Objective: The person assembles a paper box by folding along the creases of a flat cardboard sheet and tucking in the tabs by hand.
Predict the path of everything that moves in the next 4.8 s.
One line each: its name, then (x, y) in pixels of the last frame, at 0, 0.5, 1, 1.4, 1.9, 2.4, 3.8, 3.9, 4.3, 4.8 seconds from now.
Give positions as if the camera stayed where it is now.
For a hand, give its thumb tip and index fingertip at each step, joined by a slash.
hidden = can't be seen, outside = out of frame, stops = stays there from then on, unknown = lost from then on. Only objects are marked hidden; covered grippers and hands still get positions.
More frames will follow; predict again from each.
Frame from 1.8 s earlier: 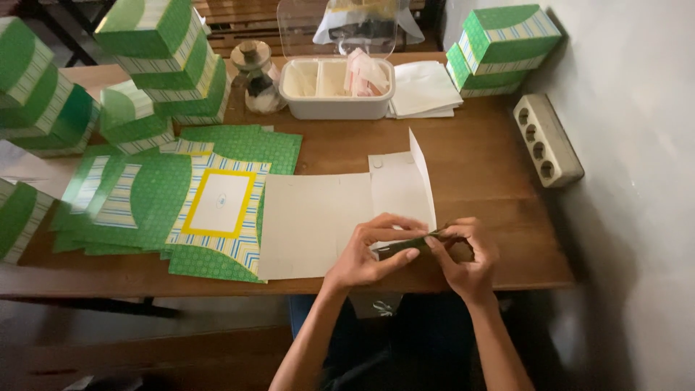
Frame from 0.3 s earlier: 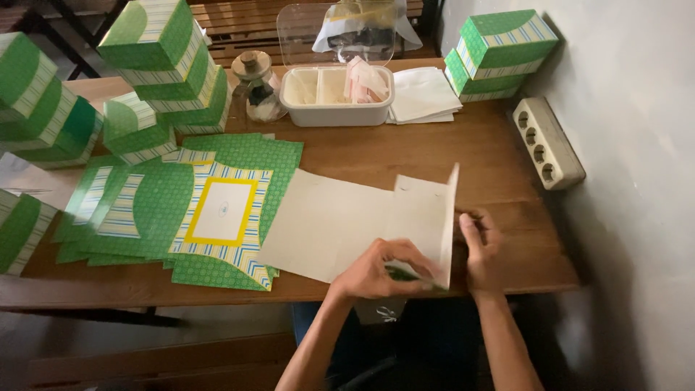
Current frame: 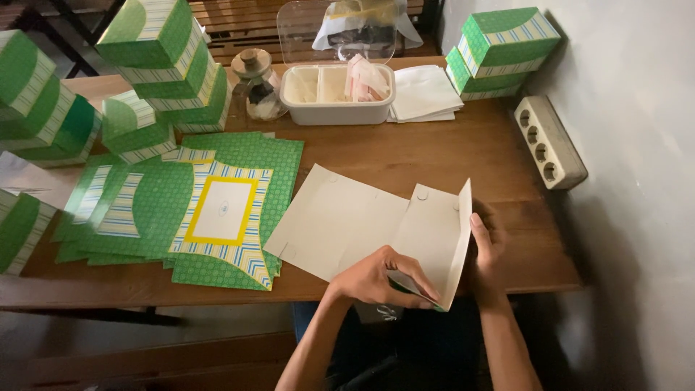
green and white cardboard box blank: (386, 231) (398, 220) (409, 220) (401, 233) (428, 235) (397, 214) (408, 160) stops
left hand: (431, 311)/(437, 300) (428, 271)/(426, 240) (402, 230)/(403, 214) (384, 218)/(390, 225) (367, 193)/(379, 198) (384, 72)/(392, 96) (327, 181)/(328, 175) (328, 176)/(327, 171) (327, 166)/(325, 160) (339, 165)/(339, 156)
right hand: (474, 215)/(469, 200) (477, 226)/(480, 209) (487, 227)/(477, 220) (463, 280)/(454, 264) (504, 289)/(512, 262) (420, 298)/(414, 295) (382, 173)/(385, 175) (384, 168)/(391, 173) (395, 166)/(394, 167) (380, 186)/(374, 176)

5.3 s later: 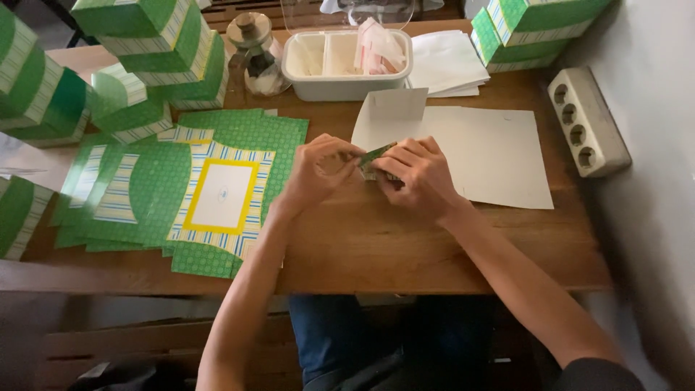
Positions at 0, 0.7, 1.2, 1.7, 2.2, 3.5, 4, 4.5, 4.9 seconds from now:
green and white cardboard box blank: (440, 143) (439, 143) (440, 138) (440, 142) (443, 137) (438, 135) (436, 134) (438, 133) (432, 131)
left hand: (360, 163)/(363, 155) (363, 164)/(369, 159) (366, 167)/(373, 154) (363, 166)/(374, 156) (374, 179)/(376, 154) (373, 179)/(376, 161) (368, 175)/(374, 162) (369, 173)/(372, 164) (369, 169)/(376, 151)
right hand: (373, 169)/(376, 168) (377, 168)/(376, 178) (379, 159)/(374, 168) (380, 165)/(379, 174) (388, 160)/(388, 171) (373, 171)/(387, 160) (378, 173)/(385, 162) (380, 171)/(383, 165) (388, 168)/(393, 150)

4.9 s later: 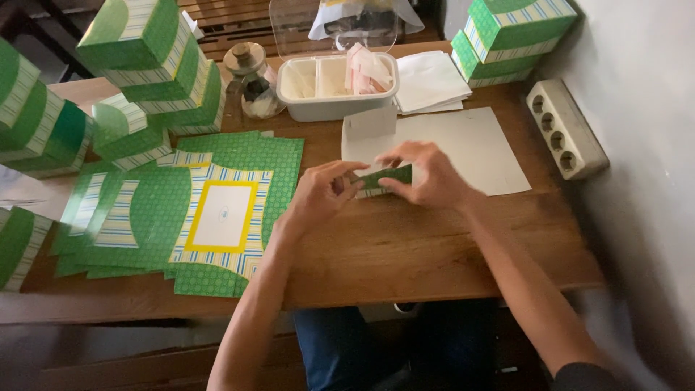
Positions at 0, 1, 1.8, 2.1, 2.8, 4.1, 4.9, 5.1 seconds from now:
green and white cardboard box blank: (418, 147) (397, 154) (393, 145) (397, 144) (385, 151) (375, 154) stops
left hand: (360, 185)/(366, 168) (375, 211)/(379, 212) (376, 202)/(386, 197) (372, 198)/(382, 192) (381, 190)/(378, 191) (379, 181)/(384, 179) (375, 175)/(379, 173) (376, 177)/(381, 171)
right hand: (379, 184)/(382, 166) (409, 184)/(415, 178) (391, 193)/(396, 191) (389, 190)/(397, 187) (390, 206)/(393, 191) (387, 192)/(393, 183) (383, 185)/(382, 186) (385, 182)/(383, 184)

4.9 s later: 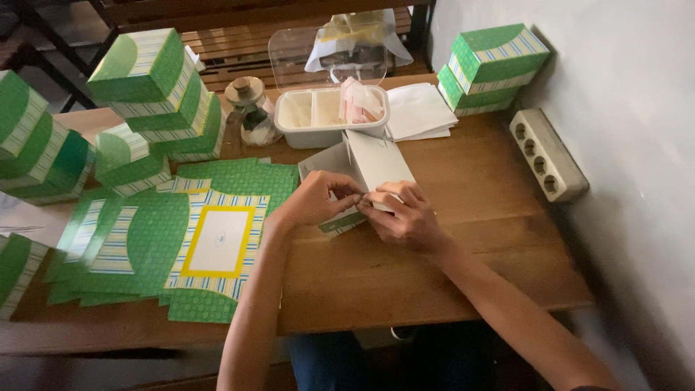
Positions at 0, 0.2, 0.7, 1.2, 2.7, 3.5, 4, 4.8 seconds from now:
left hand: (357, 198)/(361, 196) (358, 200)/(363, 195) (362, 202)/(365, 201) (361, 202)/(364, 200) (360, 201)/(365, 195) (361, 200)/(365, 196) (359, 202)/(365, 196) (366, 230)/(366, 207)
right hand: (364, 208)/(363, 209) (367, 205)/(365, 207) (364, 212)/(362, 216) (366, 210)/(366, 214) (366, 207)/(365, 212) (370, 202)/(370, 207) (364, 204)/(370, 209) (370, 211)/(377, 200)

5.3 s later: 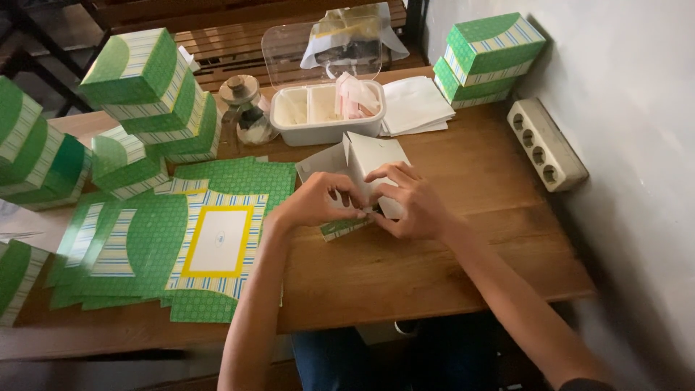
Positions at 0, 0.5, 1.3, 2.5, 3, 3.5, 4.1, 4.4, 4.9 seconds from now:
green and white cardboard box blank: (354, 178) (352, 181) (362, 184) (375, 213) (360, 174) (365, 162) (366, 164) (357, 165) (359, 169)
left hand: (363, 217)/(364, 207) (361, 216)/(361, 211) (364, 225)/(373, 212) (391, 206)/(390, 182) (397, 229)/(382, 217) (377, 193)/(372, 192) (369, 182)/(364, 191) (377, 185)/(370, 191) (370, 203)/(376, 199)
right hand: (372, 215)/(376, 204) (368, 212)/(374, 206) (381, 190)/(378, 183) (426, 182)/(409, 173) (431, 183)/(430, 182) (432, 184)/(427, 188) (440, 183)/(433, 181) (403, 199)/(402, 185) (390, 203)/(390, 199)

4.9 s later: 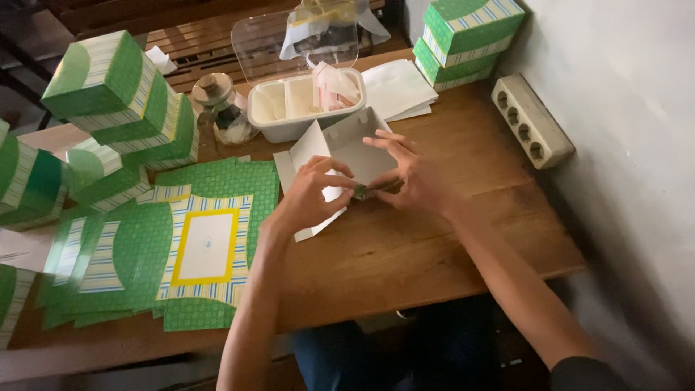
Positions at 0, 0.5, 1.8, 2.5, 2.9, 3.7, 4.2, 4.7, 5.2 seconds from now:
left hand: (352, 194)/(358, 190) (352, 190)/(355, 183) (350, 192)/(351, 185) (365, 203)/(358, 184) (362, 201)/(353, 186) (355, 202)/(353, 190) stops
right hand: (374, 193)/(373, 189) (365, 196)/(364, 197) (359, 195)/(358, 200) (365, 189)/(365, 176) (364, 192)/(365, 179) stops

